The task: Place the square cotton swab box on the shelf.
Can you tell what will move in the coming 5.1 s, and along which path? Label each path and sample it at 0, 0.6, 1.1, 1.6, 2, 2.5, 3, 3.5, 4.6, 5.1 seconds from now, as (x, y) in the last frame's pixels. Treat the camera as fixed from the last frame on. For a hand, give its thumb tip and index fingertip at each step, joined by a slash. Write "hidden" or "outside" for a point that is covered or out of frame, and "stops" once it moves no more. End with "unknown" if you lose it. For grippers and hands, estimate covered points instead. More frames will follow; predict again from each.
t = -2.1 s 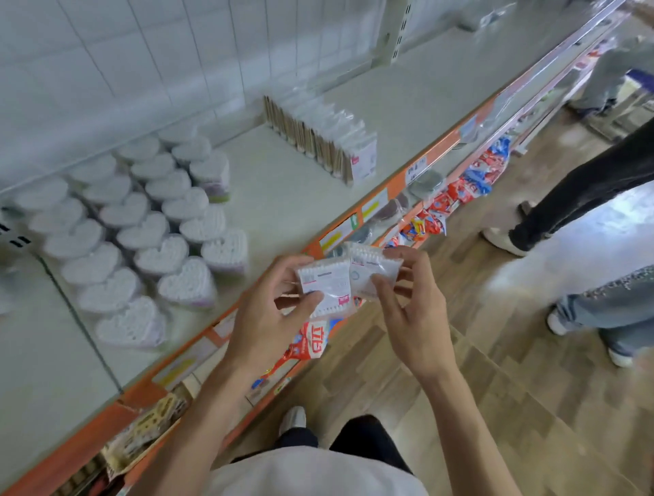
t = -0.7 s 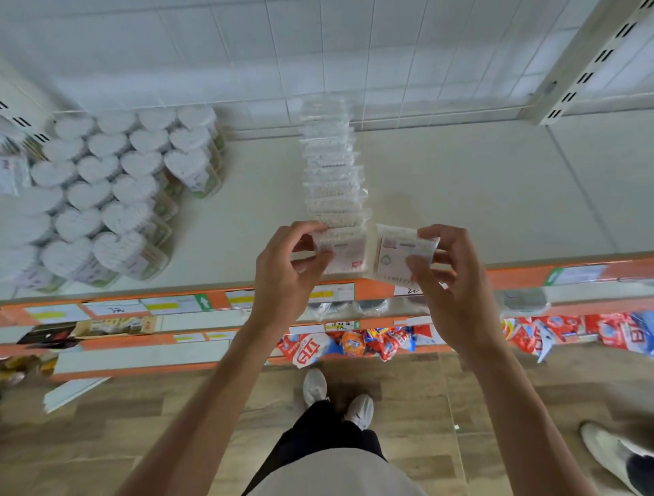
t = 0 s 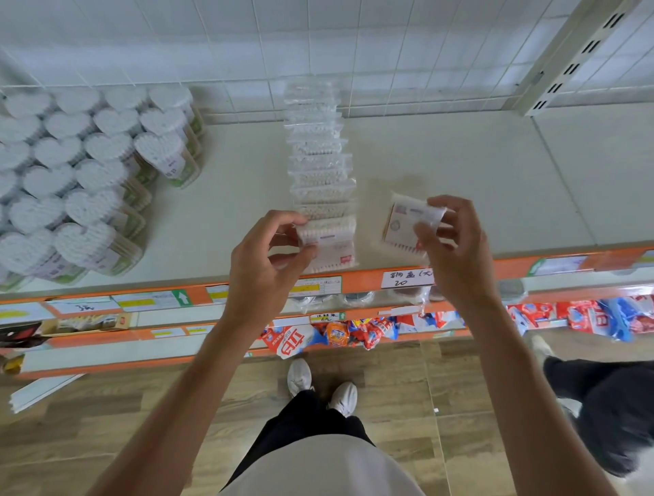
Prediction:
square cotton swab pack with pink label: (329, 243) (348, 257) (339, 245) (325, 248) stops
square cotton swab pack with pink label: (413, 225) (419, 212) (419, 212) (419, 212) (419, 212) (415, 217) (406, 212) (416, 178) (360, 101) (361, 104)
left hand: (315, 245)/(303, 225) (336, 256)/(319, 224) (331, 256)/(317, 236) (314, 255)/(304, 216) (289, 247)/(286, 222) (273, 249)/(275, 220) (361, 240)/(349, 203) (408, 190)/(407, 156) (314, 129)/(308, 92) (304, 128)/(299, 91)
right hand: (422, 224)/(429, 205) (367, 257)/(360, 223) (354, 273)/(369, 237) (349, 243)/(347, 228) (345, 236)/(344, 221) (404, 241)/(419, 198) (395, 253)/(437, 188) (434, 204)/(464, 145) (375, 102)/(378, 80) (374, 102)/(389, 84)

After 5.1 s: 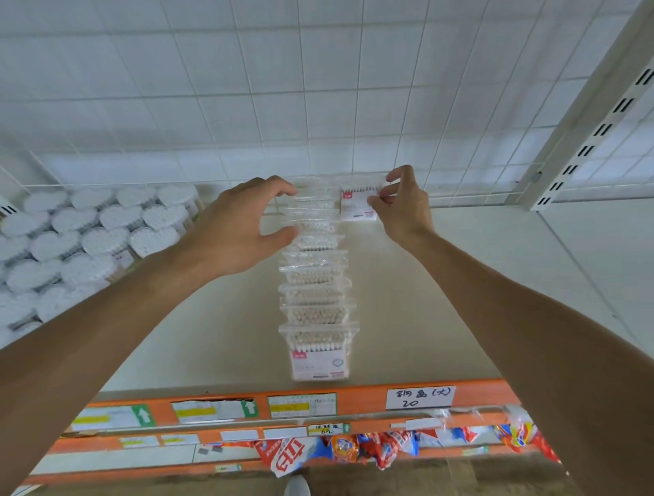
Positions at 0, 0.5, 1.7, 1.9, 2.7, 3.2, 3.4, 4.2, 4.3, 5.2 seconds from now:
left hand: (297, 225)/(294, 191) (284, 251)/(290, 207) outside outside outside outside outside outside outside outside
right hand: (373, 198)/(388, 182) (366, 251)/(384, 207) outside outside outside outside outside outside outside outside

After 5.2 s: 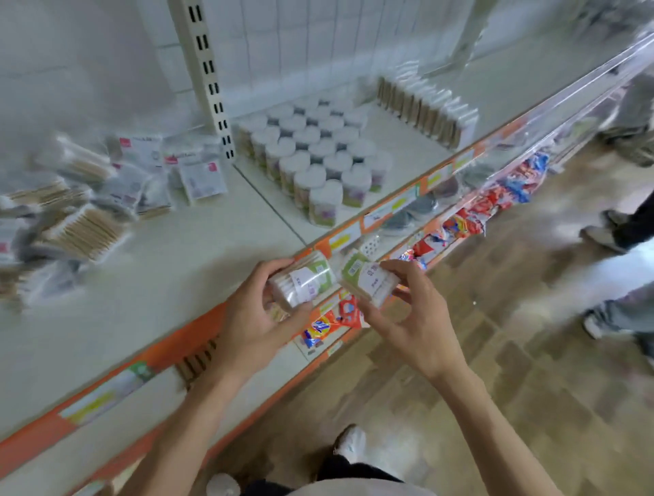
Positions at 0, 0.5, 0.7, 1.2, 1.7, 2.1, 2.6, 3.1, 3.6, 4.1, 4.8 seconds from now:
heart-shaped cotton swab box with green label: (304, 281) (443, 210) (441, 167) (459, 122) (467, 111) (478, 100) (431, 102) (392, 120) stops
heart-shaped cotton swab box with green label: (368, 278) (463, 221) (471, 184) (446, 145) (420, 138) hidden hidden hidden (420, 134) (433, 136) (437, 136)
left hand: (310, 307)/(298, 268) (425, 246)/(411, 209) (426, 204)/(407, 170) (444, 159)/(425, 135) (457, 139)/(425, 128) (459, 136)/(442, 107) (434, 117)/(406, 97) (404, 145)/(389, 122) (422, 143)/(401, 120) (449, 134)/(421, 108) (441, 160)/(424, 139)
right hand: (360, 304)/(380, 268) (459, 245)/(472, 215) (467, 205)/(480, 179) (440, 161)/(449, 140) (425, 155)/(421, 134) (461, 137)/(445, 100) (416, 132)/(408, 99) (381, 146)/(379, 119) (416, 149)/(403, 114) (444, 154)/(428, 123) (449, 136)/(437, 131)

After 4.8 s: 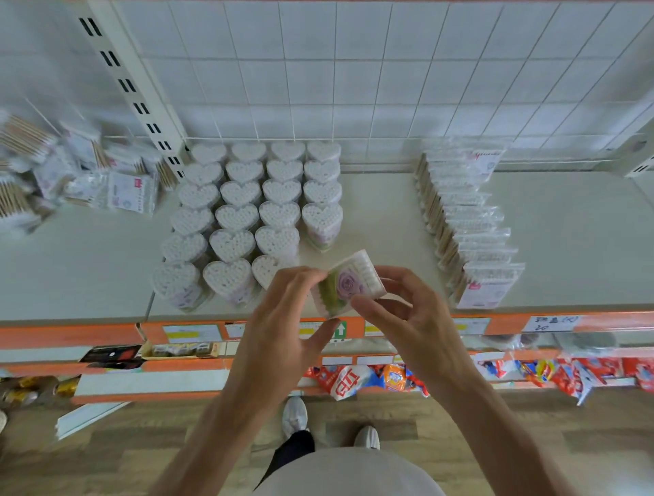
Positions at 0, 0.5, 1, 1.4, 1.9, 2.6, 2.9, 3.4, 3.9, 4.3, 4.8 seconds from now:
heart-shaped cotton swab box with green label: (347, 284) (341, 264) (322, 249) stops
left hand: (338, 322)/(325, 278) (289, 285)/(285, 247) (283, 288)/(279, 252) (281, 313)/(274, 273) (214, 417)/(193, 361) outside outside outside outside outside outside
right hand: (355, 298)/(365, 275) (335, 292)/(349, 243) (320, 274)/(334, 233) (336, 274)/(363, 209) (247, 369)/(241, 302) outside outside outside outside outside outside

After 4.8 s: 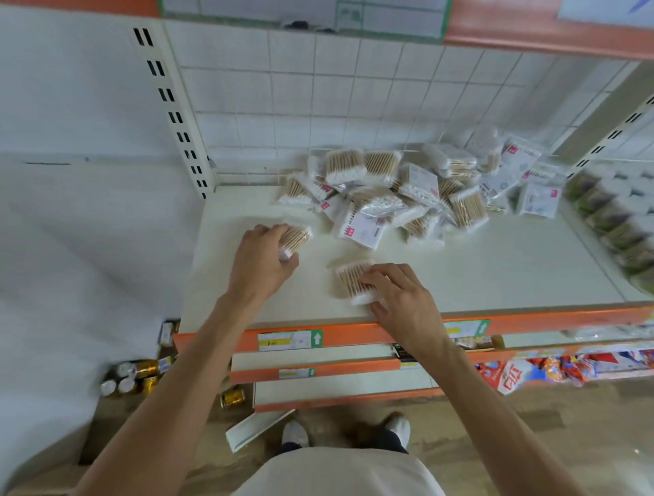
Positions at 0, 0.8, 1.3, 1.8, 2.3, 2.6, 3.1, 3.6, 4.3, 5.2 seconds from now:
square cotton swab pack with pink label: (293, 240) (300, 279) (352, 303) (544, 364) outside outside outside outside outside outside
square cotton swab pack with pink label: (357, 281) (356, 276) (421, 302) (625, 382) outside outside outside outside outside outside
left hand: (293, 256)/(285, 231) (291, 288)/(293, 274) (341, 313)/(344, 282) (542, 374)/(548, 342) outside outside outside outside outside outside
right hand: (383, 306)/(365, 283) (376, 294)/(368, 275) (431, 296)/(444, 276) (640, 378)/(642, 359) outside outside outside outside outside outside

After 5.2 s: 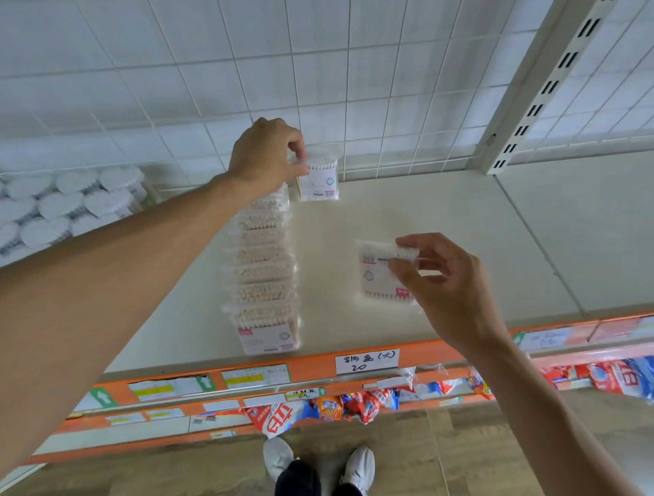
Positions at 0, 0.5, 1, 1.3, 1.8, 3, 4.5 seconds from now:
square cotton swab pack with pink label: (387, 272) (378, 278) (385, 267) (370, 270) (346, 287) (314, 196) hidden
left hand: (309, 170)/(301, 161) (302, 172)/(297, 164) (329, 166)/(322, 150) (380, 316)/(348, 271) (341, 293)/(341, 262) (287, 202)/(289, 171) outside
right hand: (396, 261)/(398, 247) (385, 270)/(386, 254) (403, 261)/(408, 244) (399, 282)/(412, 255) (370, 289)/(366, 256) (323, 191)/(329, 163) outside

